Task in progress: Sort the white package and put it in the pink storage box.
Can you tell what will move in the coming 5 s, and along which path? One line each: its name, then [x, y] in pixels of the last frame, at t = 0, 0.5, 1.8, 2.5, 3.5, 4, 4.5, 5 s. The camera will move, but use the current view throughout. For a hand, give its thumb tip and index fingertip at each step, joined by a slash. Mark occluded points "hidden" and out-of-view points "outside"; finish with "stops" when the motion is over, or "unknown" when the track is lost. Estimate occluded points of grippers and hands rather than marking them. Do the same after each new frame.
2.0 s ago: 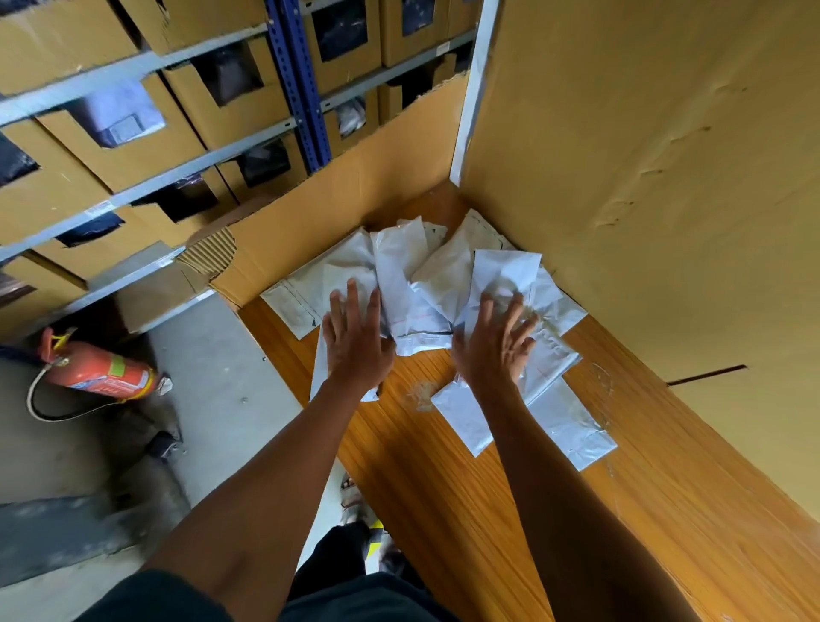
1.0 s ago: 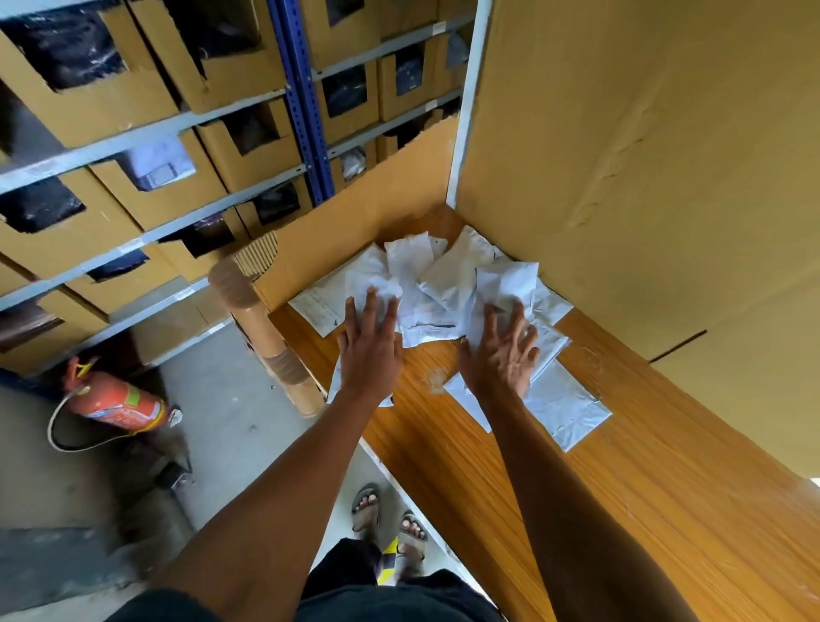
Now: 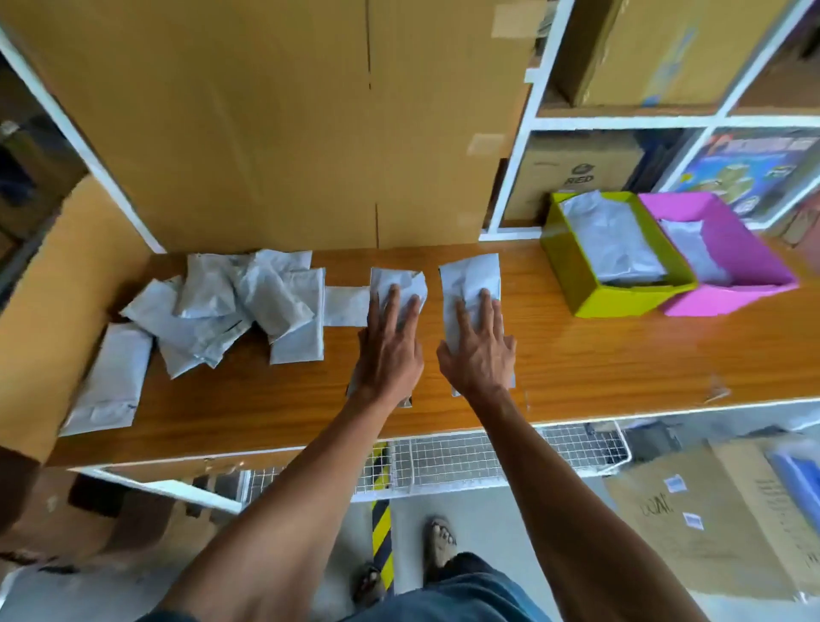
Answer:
white package 1: [389, 336] [606, 359] [737, 236] [697, 237] [681, 248] [683, 246] [676, 250] [672, 253]
white package 2: [474, 321] [704, 379] [801, 236] [742, 227] [715, 247] [706, 251] [701, 255] [700, 256]
left hand: [414, 338]/[415, 300] [620, 376]/[638, 338] [747, 238]/[745, 209] [708, 227]/[690, 208] [688, 250]/[680, 221] [695, 240]/[680, 222] [686, 248]/[674, 227] [682, 256]/[672, 230]
right hand: [445, 350]/[459, 296] [652, 389]/[696, 351] [760, 247]/[787, 223] [714, 245]/[719, 216] [704, 251]/[697, 237] [688, 246]/[682, 234] stops

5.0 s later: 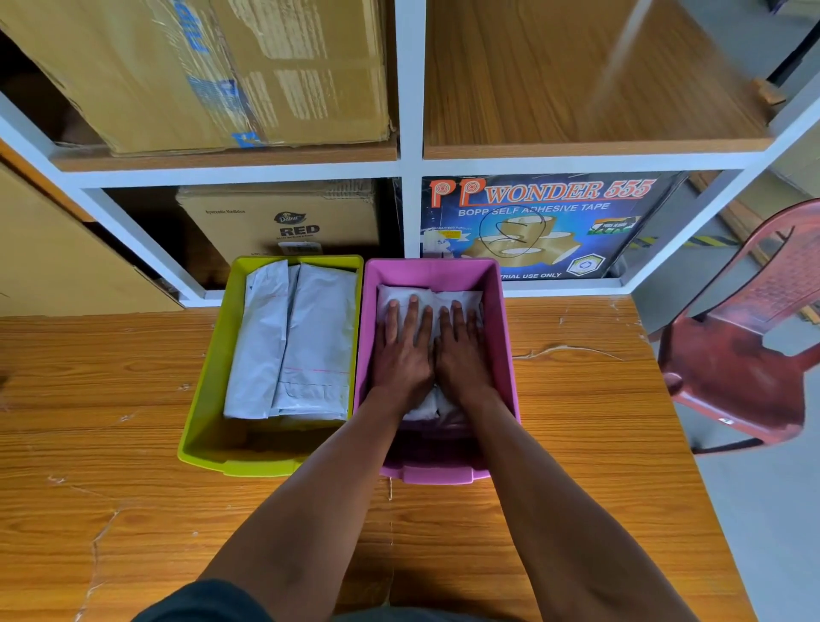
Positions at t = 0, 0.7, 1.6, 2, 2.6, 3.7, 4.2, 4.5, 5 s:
left hand: [429, 353]/[423, 310] [332, 360]/[327, 335] outside outside outside outside outside outside outside
right hand: [442, 340]/[449, 310] [373, 350]/[376, 334] outside outside outside outside outside outside outside

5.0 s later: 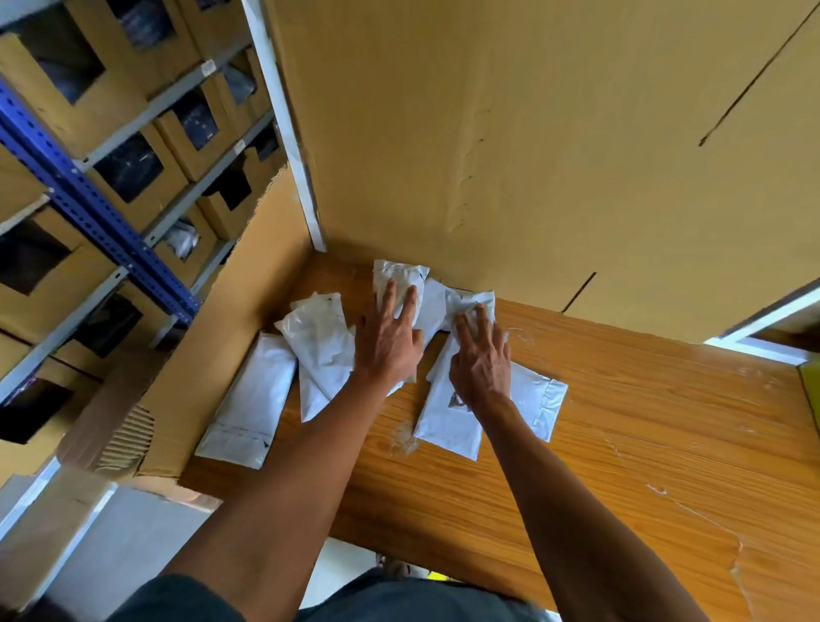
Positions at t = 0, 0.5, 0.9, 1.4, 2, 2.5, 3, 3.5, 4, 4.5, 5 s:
white package 3: [395, 321] [550, 391] [725, 545] outside outside outside outside outside outside outside outside
white package 4: [471, 349] [629, 439] outside outside outside outside outside outside outside outside outside
left hand: [417, 330]/[410, 290] [565, 410]/[577, 360] [741, 576]/[770, 521] outside outside outside outside outside outside outside outside
right hand: [468, 364]/[461, 323] [610, 447]/[620, 394] outside outside outside outside outside outside outside outside outside

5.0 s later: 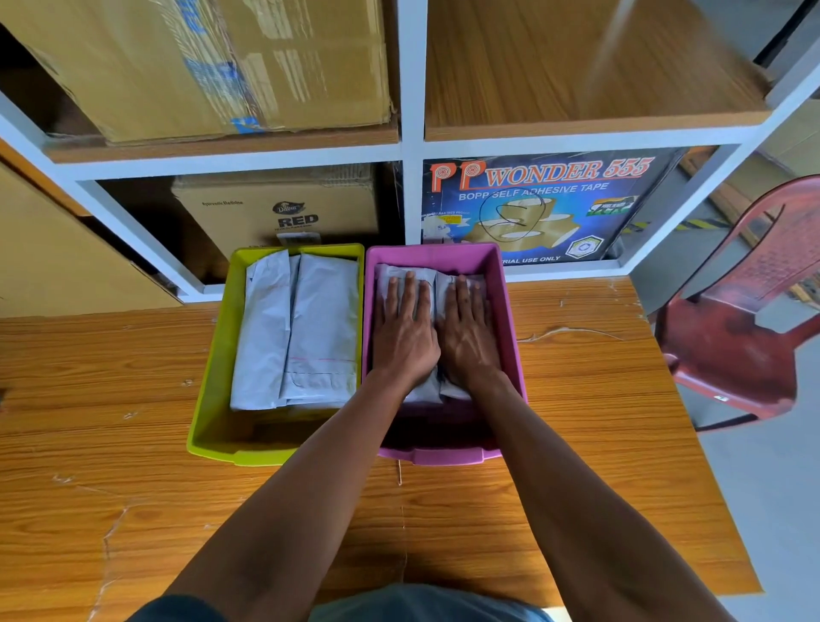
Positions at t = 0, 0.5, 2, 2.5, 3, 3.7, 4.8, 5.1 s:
left hand: [431, 321]/[422, 281] [430, 326]/[423, 289] [141, 436]/[135, 404] outside outside outside outside outside
right hand: [438, 322]/[458, 287] [438, 325]/[453, 294] [180, 402]/[193, 387] outside outside outside outside outside

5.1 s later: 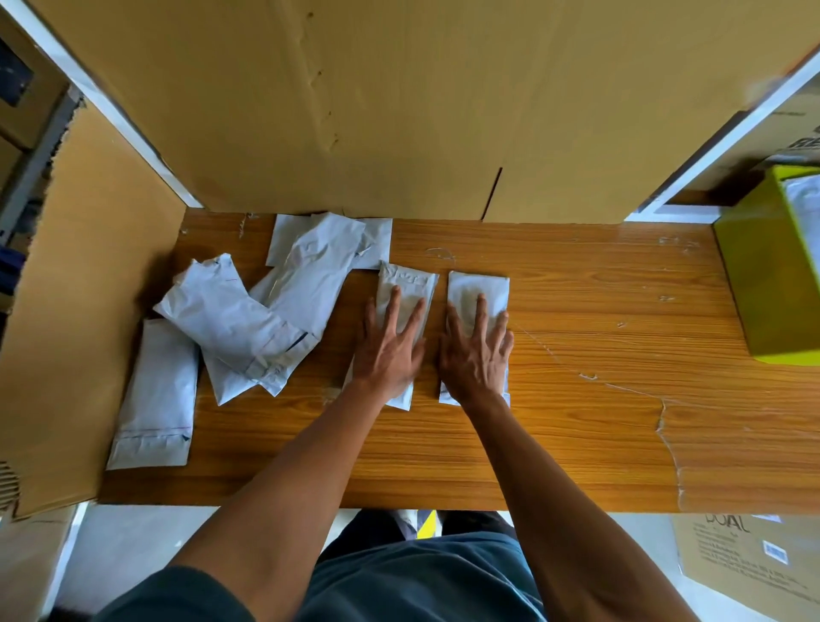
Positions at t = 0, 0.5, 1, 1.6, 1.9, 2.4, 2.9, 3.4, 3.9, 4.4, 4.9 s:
white package 5: [393, 335] [395, 337] [446, 344] [650, 443] [764, 514] outside outside outside outside outside outside
white package 6: [475, 339] [485, 345] [538, 372] [754, 500] outside outside outside outside outside outside outside
left hand: [426, 342]/[420, 297] [426, 345]/[427, 299] [479, 358]/[484, 307] [692, 483]/[725, 435] [805, 567]/outside outside outside outside outside outside outside
right hand: [442, 337]/[454, 305] [463, 352]/[468, 311] [516, 378]/[523, 339] [736, 505]/[766, 462] outside outside outside outside outside outside outside

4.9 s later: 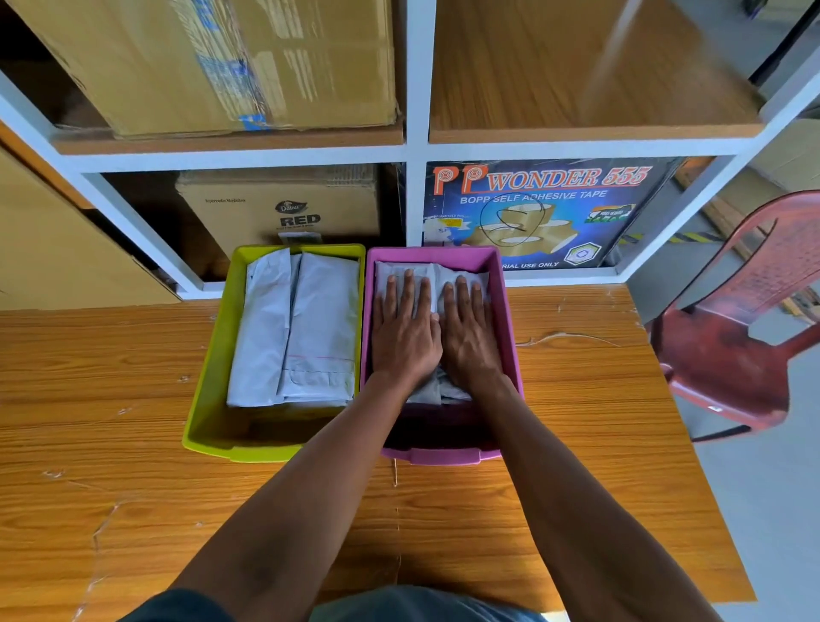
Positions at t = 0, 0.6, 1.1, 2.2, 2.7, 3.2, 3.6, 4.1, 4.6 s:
left hand: [433, 314]/[422, 278] [434, 318]/[423, 283] [429, 314]/[421, 287] outside outside outside outside outside outside
right hand: [441, 324]/[454, 288] [437, 328]/[452, 290] [453, 319]/[456, 290] [13, 608]/[2, 590] outside outside outside outside outside

